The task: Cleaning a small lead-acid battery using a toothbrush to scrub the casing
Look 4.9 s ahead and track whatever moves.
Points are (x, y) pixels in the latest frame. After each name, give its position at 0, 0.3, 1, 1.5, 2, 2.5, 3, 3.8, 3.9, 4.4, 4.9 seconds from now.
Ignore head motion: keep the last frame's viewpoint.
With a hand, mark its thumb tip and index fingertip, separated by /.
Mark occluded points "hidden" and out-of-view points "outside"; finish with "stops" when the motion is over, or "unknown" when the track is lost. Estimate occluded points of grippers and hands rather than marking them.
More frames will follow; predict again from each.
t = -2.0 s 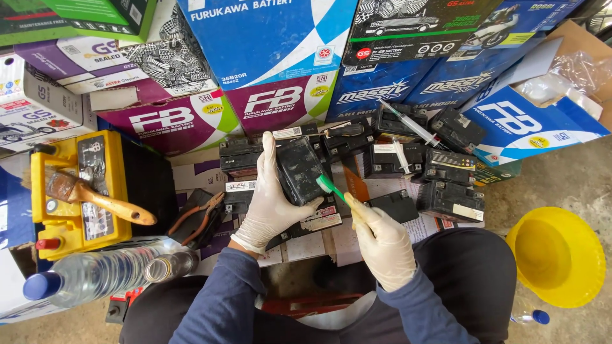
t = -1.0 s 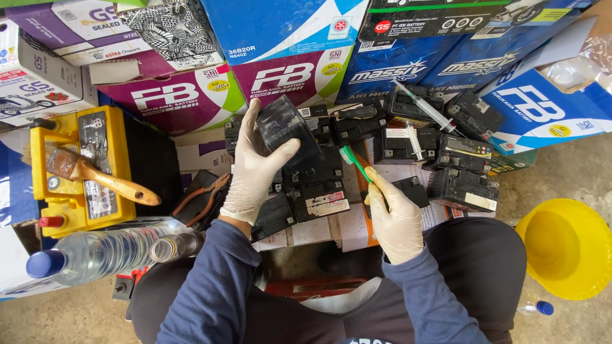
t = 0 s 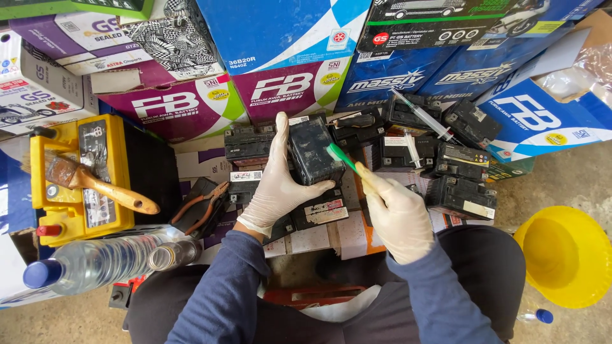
green toothbrush: (347, 161) (342, 161) (309, 139) (305, 132) (310, 149) (320, 175) (329, 181) (320, 163) (313, 155) stops
right hand: (369, 190)/(360, 168) (365, 185)/(357, 163) (328, 162)/(319, 142) (321, 152)/(313, 136) (327, 174)/(319, 151) (341, 203)/(332, 177) (353, 216)/(343, 187) (341, 190)/(332, 165) (335, 182)/(322, 156) (335, 183)/(323, 157) (338, 187)/(325, 164)

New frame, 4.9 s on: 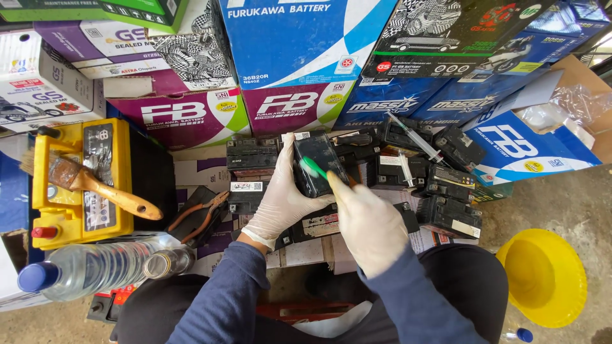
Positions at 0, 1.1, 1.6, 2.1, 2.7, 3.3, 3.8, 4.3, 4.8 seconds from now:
green toothbrush: (320, 172) (326, 188) (325, 186) (316, 157) (309, 144) (304, 145) (344, 169) (358, 192) (336, 171)
left hand: (337, 203)/(290, 128) (334, 191)/(292, 129) (339, 202)/(291, 127) (338, 201)/(289, 126) (337, 205)/(290, 127) (335, 204)/(290, 133) (337, 194)/(299, 130) stops
right hand: (342, 199)/(330, 178) (345, 216)/(337, 189) (349, 218)/(336, 193) (333, 185)/(325, 163) (324, 167)/(318, 148) (318, 167)/(312, 149) (364, 193)/(354, 170) (379, 227)/(370, 196) (349, 199)/(343, 175)

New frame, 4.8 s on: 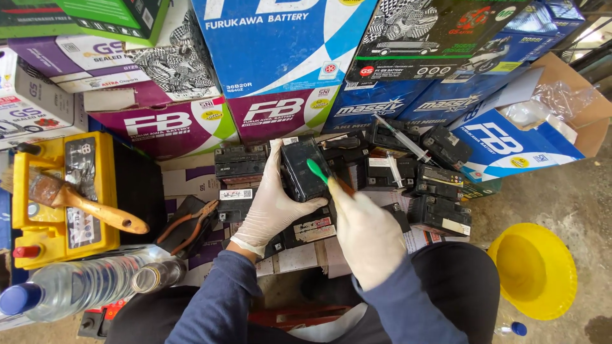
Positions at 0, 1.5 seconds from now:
green toothbrush: (323, 177) (374, 199)
right hand: (337, 204)/(331, 180) (385, 222)/(382, 202)

